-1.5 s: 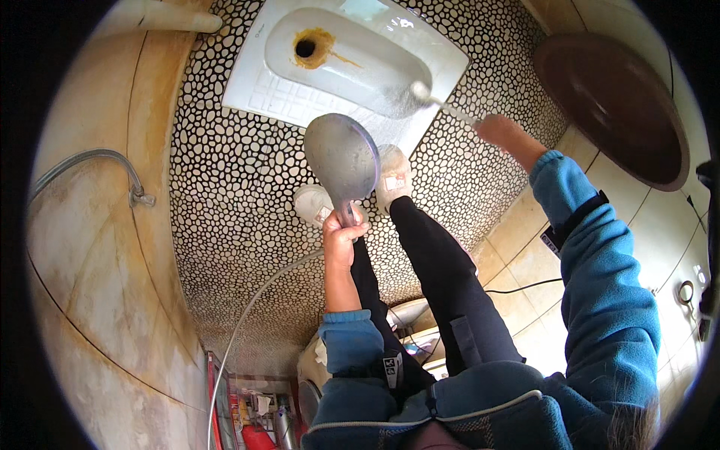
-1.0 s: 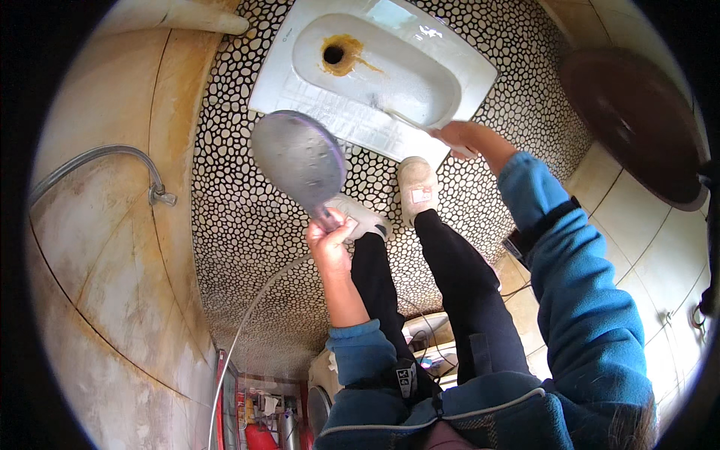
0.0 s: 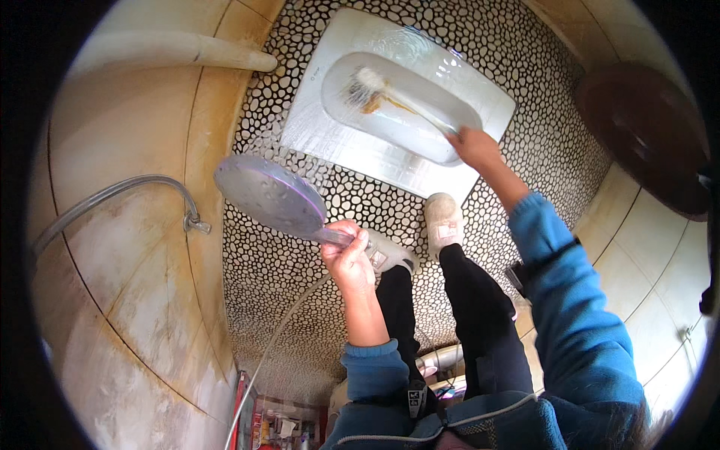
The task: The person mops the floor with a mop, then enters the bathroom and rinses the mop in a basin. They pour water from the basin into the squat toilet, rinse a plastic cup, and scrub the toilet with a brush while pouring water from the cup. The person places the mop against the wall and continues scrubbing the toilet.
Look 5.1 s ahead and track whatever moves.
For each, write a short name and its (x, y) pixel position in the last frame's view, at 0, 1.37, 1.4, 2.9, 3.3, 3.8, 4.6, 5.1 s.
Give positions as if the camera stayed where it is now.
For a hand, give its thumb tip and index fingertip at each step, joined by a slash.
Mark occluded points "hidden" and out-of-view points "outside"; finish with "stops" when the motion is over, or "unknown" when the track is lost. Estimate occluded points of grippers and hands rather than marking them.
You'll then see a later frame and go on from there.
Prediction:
gray handheld shower head: (276, 199) (312, 163) (314, 162) (406, 188) (314, 198) (265, 214) (235, 226) (240, 219)
white toilet brush: (407, 108) (415, 83) (427, 85) (400, 112) (428, 59) hidden hidden hidden
left hand: (365, 235)/(347, 231) (385, 225)/(369, 222) (386, 225)/(370, 222) (418, 283)/(406, 266) (378, 288)/(357, 282) (319, 291)/(297, 288) (306, 292)/(285, 290) (300, 286)/(279, 281)
right hand: (445, 130)/(458, 133) (463, 119)/(471, 118) (467, 123)/(475, 123) (441, 167)/(435, 153) (428, 81)/(417, 45) unknown

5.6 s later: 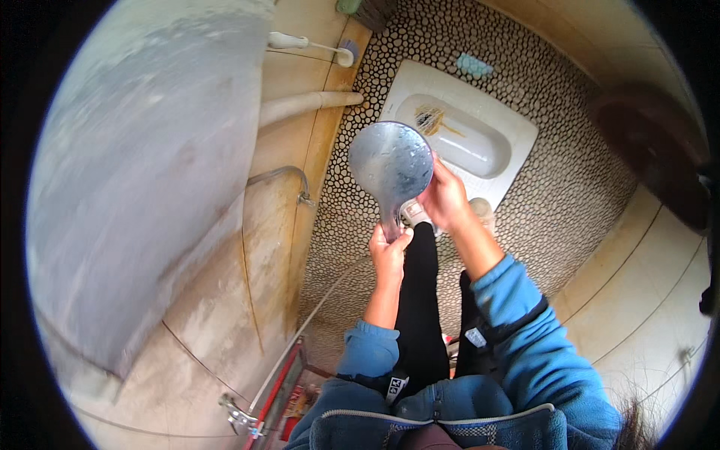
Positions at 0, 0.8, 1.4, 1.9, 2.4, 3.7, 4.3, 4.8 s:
gray handheld shower head: (390, 169) (511, 230) (286, 317) (213, 413) (231, 384) hidden hidden hidden
left hand: (410, 231)/(398, 224) (369, 286)/(341, 250) (233, 414)/(233, 414) (304, 403)/(301, 396) (346, 411)/(350, 406) (327, 415)/(332, 411) (341, 406)/(343, 402) (357, 387)/(363, 386)
right hand: (432, 156)/(406, 158) (504, 272)/(494, 265) (320, 304)/(327, 297) (219, 413)/(213, 413) (225, 385)/(221, 382) (301, 411)/(300, 407) (329, 407)/(332, 406) (346, 387)/(348, 391)

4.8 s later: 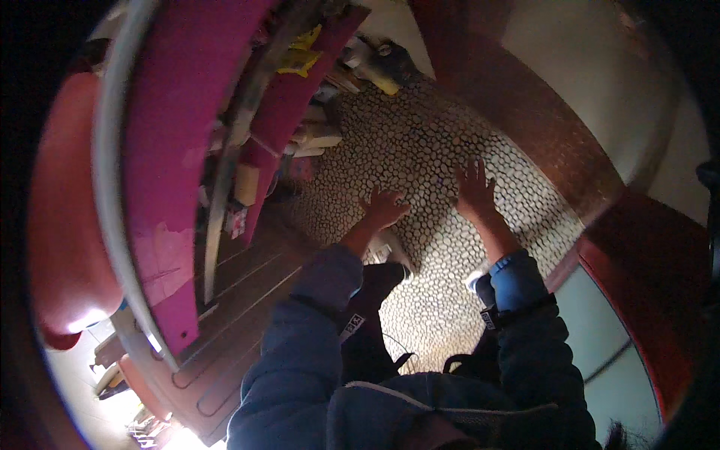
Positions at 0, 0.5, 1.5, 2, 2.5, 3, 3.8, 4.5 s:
white cleaner bottle with blue label and yellow cap: hidden (319, 88) (319, 88) (319, 88) (309, 82) (310, 75) (422, 156) (192, 309)
left hand: (407, 212)/(397, 195) (395, 149)/(391, 142) (308, 77)/(299, 69) (284, 62)/(276, 57) (276, 68)/(269, 64) (278, 76)/(272, 73) (392, 143)/(380, 128) unknown
right hand: (460, 194)/(463, 163) (448, 168)/(445, 154) (453, 179)/(449, 170) (462, 186)/(459, 175) (461, 184)/(457, 176) (463, 194)/(459, 184) (429, 180)/(429, 135) unknown

